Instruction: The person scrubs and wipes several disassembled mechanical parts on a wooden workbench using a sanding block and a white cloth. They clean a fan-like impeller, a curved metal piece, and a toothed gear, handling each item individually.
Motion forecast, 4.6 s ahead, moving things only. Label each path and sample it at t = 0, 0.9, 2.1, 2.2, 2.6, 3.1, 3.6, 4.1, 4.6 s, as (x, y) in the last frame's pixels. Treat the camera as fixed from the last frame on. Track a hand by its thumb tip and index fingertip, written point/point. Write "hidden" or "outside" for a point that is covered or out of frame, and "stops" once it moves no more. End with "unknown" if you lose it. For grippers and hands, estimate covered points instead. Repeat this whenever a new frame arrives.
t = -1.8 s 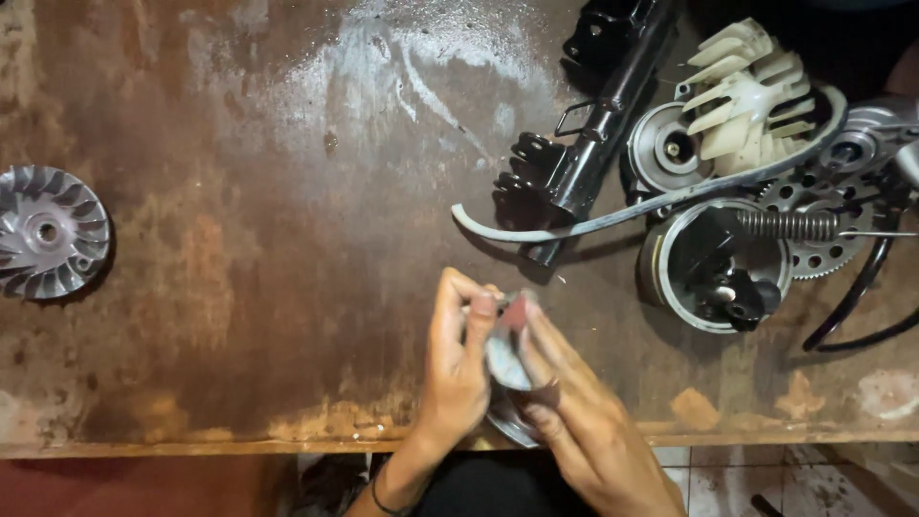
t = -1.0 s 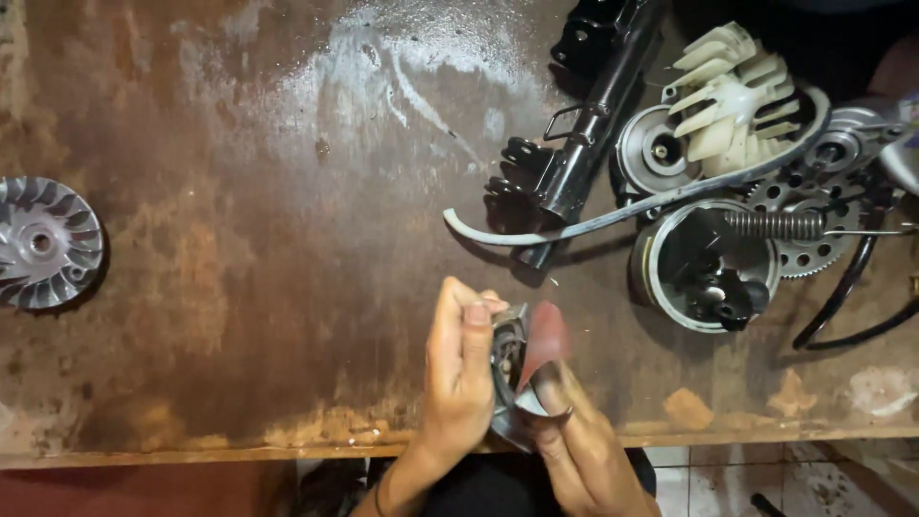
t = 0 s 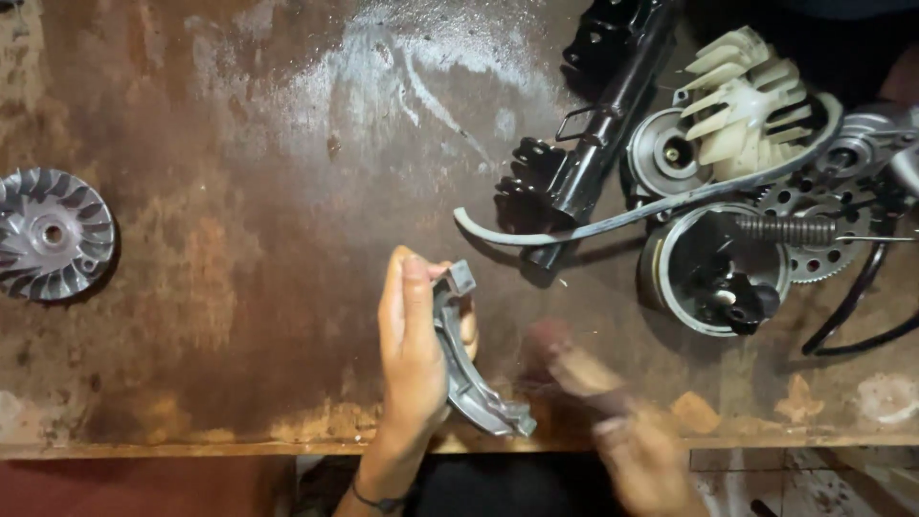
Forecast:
curved metal brake shoe: (457, 366) (469, 350) (471, 332) (483, 336) (443, 320) (466, 307) (499, 310) (490, 321) (461, 330)
folded reddish sandpaper: (560, 368) (544, 412) (506, 421) (496, 427) (580, 354) (529, 320) (528, 344) (576, 330) (640, 293)
left hand: (424, 266)/(447, 280) (425, 243)/(451, 261) (452, 245)/(483, 266) (463, 246)/(485, 269) (417, 226)/(448, 241) (398, 246)/(450, 255) (421, 247)/(462, 261) (413, 247)/(458, 259) (361, 273)/(408, 270)
right hand: (582, 441)/(548, 397) (540, 424)/(538, 395) (530, 441)/(508, 410) (518, 443)/(497, 417) (613, 399)/(584, 357) (523, 354)/(519, 313) (524, 375)/(530, 347) (575, 366)/(558, 328) (627, 335)/(622, 295)

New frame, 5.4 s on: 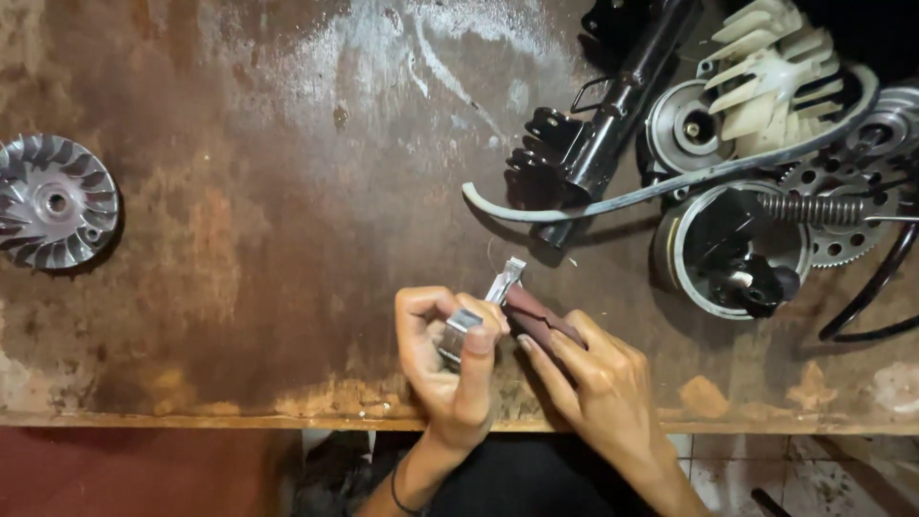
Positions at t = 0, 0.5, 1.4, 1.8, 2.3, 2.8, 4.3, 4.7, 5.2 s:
curved metal brake shoe: (485, 307) (469, 311) (465, 315) (472, 308) (483, 298) (495, 301) (510, 348) (504, 344) (502, 343)
folded reddish sandpaper: (537, 313) (526, 309) (510, 330) (501, 346) (515, 330) (515, 342) (523, 285) (520, 284) (541, 323)
left hand: (490, 323)/(460, 308) (404, 335)/(436, 310) (442, 247)/(465, 263) (460, 250)/(475, 265) (479, 262)/(484, 274) (493, 282)/(499, 291) (483, 339)/(527, 325) (473, 327)/(521, 327) (464, 325)/(515, 321)
right hand: (530, 348)/(525, 318) (530, 346)/(521, 312) (539, 345)/(523, 323) (529, 366)/(511, 336) (540, 345)/(524, 318) (535, 360)/(517, 326) (522, 289)/(532, 285) (521, 286)/(525, 275) (536, 320)/(539, 303)

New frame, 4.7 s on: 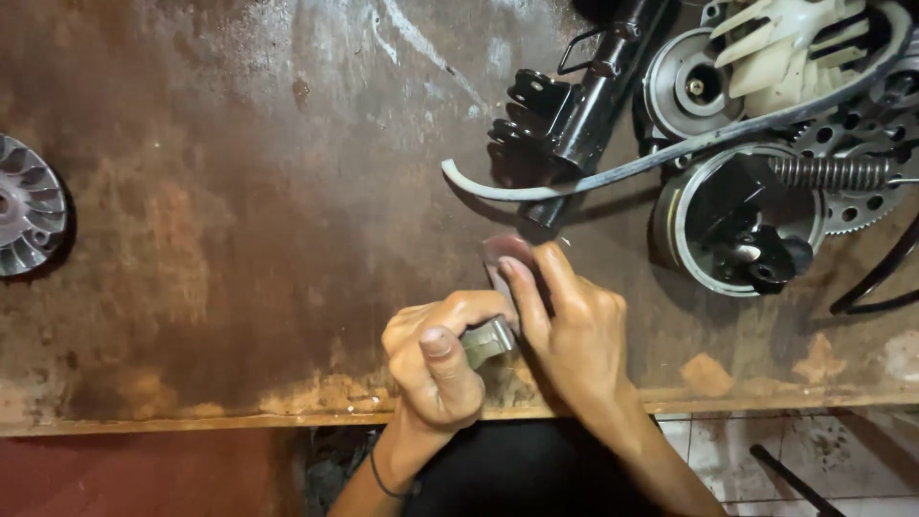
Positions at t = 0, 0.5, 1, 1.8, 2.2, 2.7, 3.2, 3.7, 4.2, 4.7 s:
curved metal brake shoe: (487, 340) (484, 339) (493, 348) (471, 344) (470, 345) (462, 346) (461, 343) (470, 327) (491, 338) (508, 341)
folded reddish sandpaper: (508, 266) (531, 308) (515, 286) (529, 308) (521, 274) (526, 337) (515, 279) (599, 298) (527, 291) (525, 289)
left hand: (448, 328)/(508, 317) (438, 325)/(501, 310) (452, 338)/(507, 320) (421, 332)/(491, 320) (420, 341)/(493, 329) (409, 337)/(485, 324) (408, 324)/(488, 324) (408, 304)/(492, 310) (450, 327)/(504, 311) (477, 318)/(519, 317)
right hand: (509, 268)/(513, 255) (526, 305)/(529, 286) (516, 290)/(524, 282) (526, 305)/(539, 301) (518, 267)/(527, 257) (525, 326)/(534, 316) (511, 275)/(523, 262) (589, 303)/(607, 281) (522, 302)/(530, 283) (508, 299)/(540, 298)

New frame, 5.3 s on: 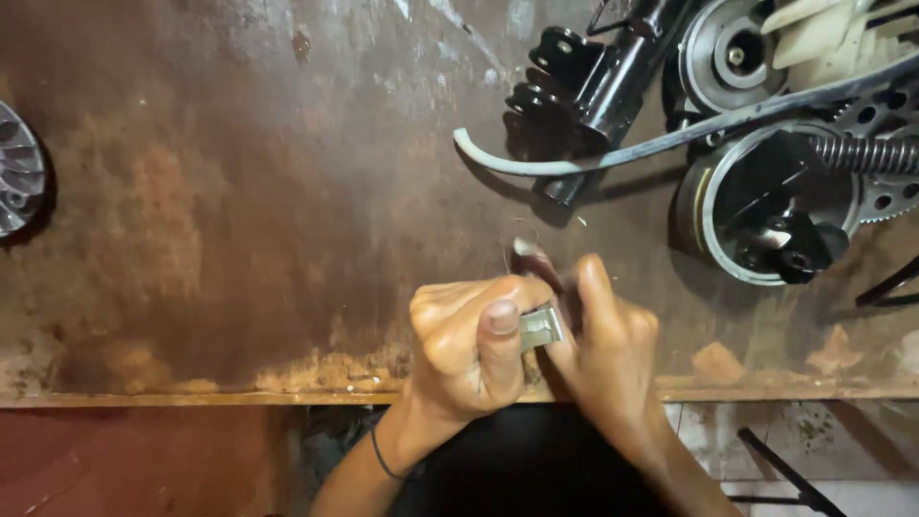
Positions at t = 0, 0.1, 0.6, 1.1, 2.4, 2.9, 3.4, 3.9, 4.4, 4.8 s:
curved metal brake shoe: (537, 327) (535, 329) (528, 324) (524, 325) (527, 325) (521, 323) stops
folded reddish sandpaper: (541, 270) (539, 265) (557, 294) (566, 297) (561, 294) (550, 280) (583, 302) (562, 353) stops
left hand: (512, 299)/(536, 308) (508, 301)/(540, 309) (497, 291)/(536, 303) (495, 292)/(529, 311) (494, 289)/(525, 292) (490, 292)/(520, 306) (475, 283)/(517, 294) (486, 290)/(519, 300) stops
right hand: (537, 296)/(571, 294) (534, 280)/(570, 284) (552, 306)/(582, 313) (555, 294)/(568, 295) (537, 284)/(556, 282) (527, 267)/(546, 278) (568, 293)/(580, 286) (539, 351)/(535, 278) (529, 351)/(525, 262) (538, 355)/(531, 278)

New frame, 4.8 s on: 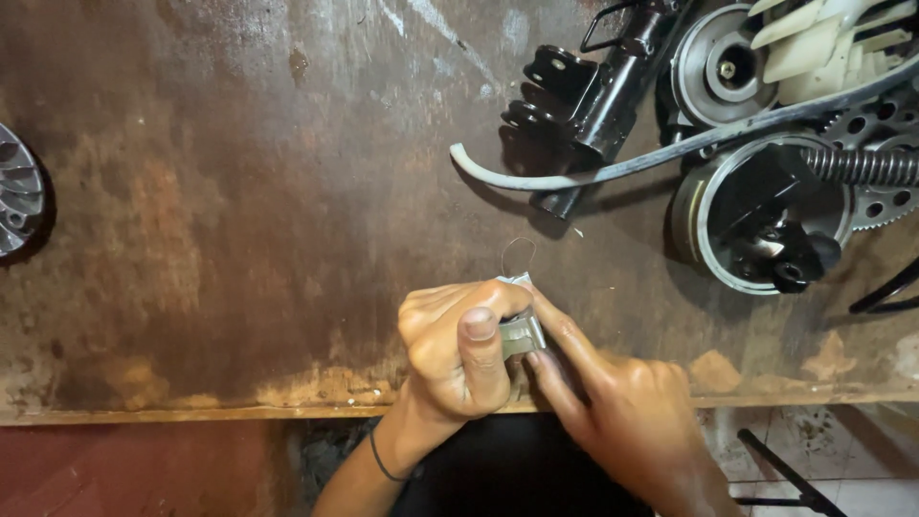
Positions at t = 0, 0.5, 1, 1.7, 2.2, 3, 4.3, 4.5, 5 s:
curved metal brake shoe: (520, 332) (518, 332) (524, 339) (525, 345) (517, 339) (444, 280) (423, 196) (381, 195) (367, 200)
folded reddish sandpaper: (560, 365) (568, 356) (542, 283) (556, 302) (545, 294) (527, 258) (499, 267) (513, 176) (451, 202)
left hand: (489, 304)/(518, 312) (489, 304)/(518, 314) (493, 312)/(521, 319) (502, 322)/(515, 333) (487, 316)/(511, 326) (377, 287)/(447, 288) (368, 152)/(435, 198) (285, 92)/(388, 144) (292, 142)/(357, 122)
right hand: (540, 365)/(531, 288) (540, 357)/(531, 276) (523, 278)/(540, 253) (535, 290)/(553, 277) (521, 283)/(542, 274) (508, 266)/(531, 200) (484, 260)/(490, 236) (530, 214)/(549, 155) (488, 250)/(469, 224)

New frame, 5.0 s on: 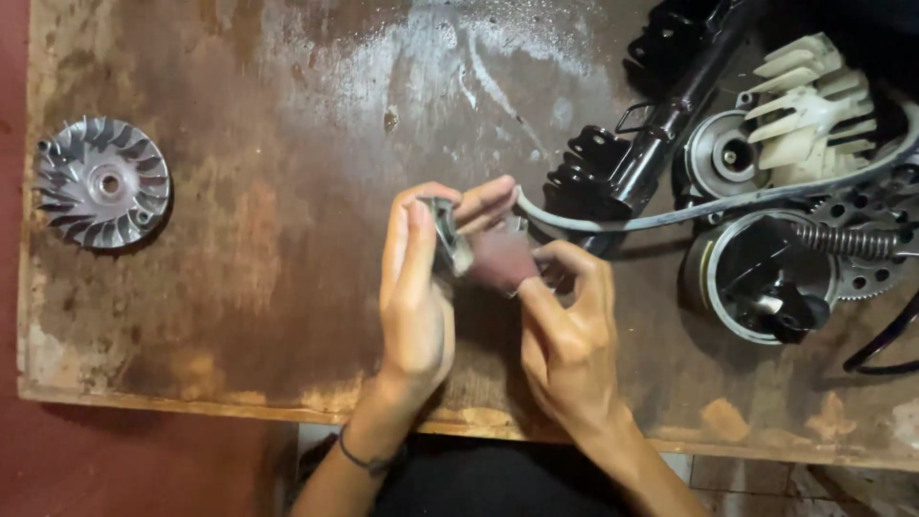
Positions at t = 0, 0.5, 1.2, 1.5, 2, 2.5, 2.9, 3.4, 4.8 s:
curved metal brake shoe: (451, 250) (465, 286) (457, 258) (464, 269) (476, 271) (465, 280) (457, 287) (482, 289) (461, 295)
folded reddish sandpaper: (503, 260) (473, 297) (468, 273) (491, 252) (464, 296) (504, 278) (489, 319) (527, 297) (488, 265)
left hand: (407, 204)/(450, 194) (415, 310)/(442, 281) (451, 291)/(437, 233) (474, 304)/(425, 227) (419, 318)/(407, 276) (444, 332)/(381, 276) (397, 325)/(407, 265) (465, 326)/(461, 279) (430, 298)/(434, 222)
right hand: (528, 301)/(517, 278) (472, 342)/(472, 309) (475, 331)/(468, 273) (502, 304)/(481, 256) (491, 357)/(447, 291) (500, 337)/(492, 260) (495, 373)/(472, 308) (522, 349)/(510, 289) (482, 317)/(466, 265)

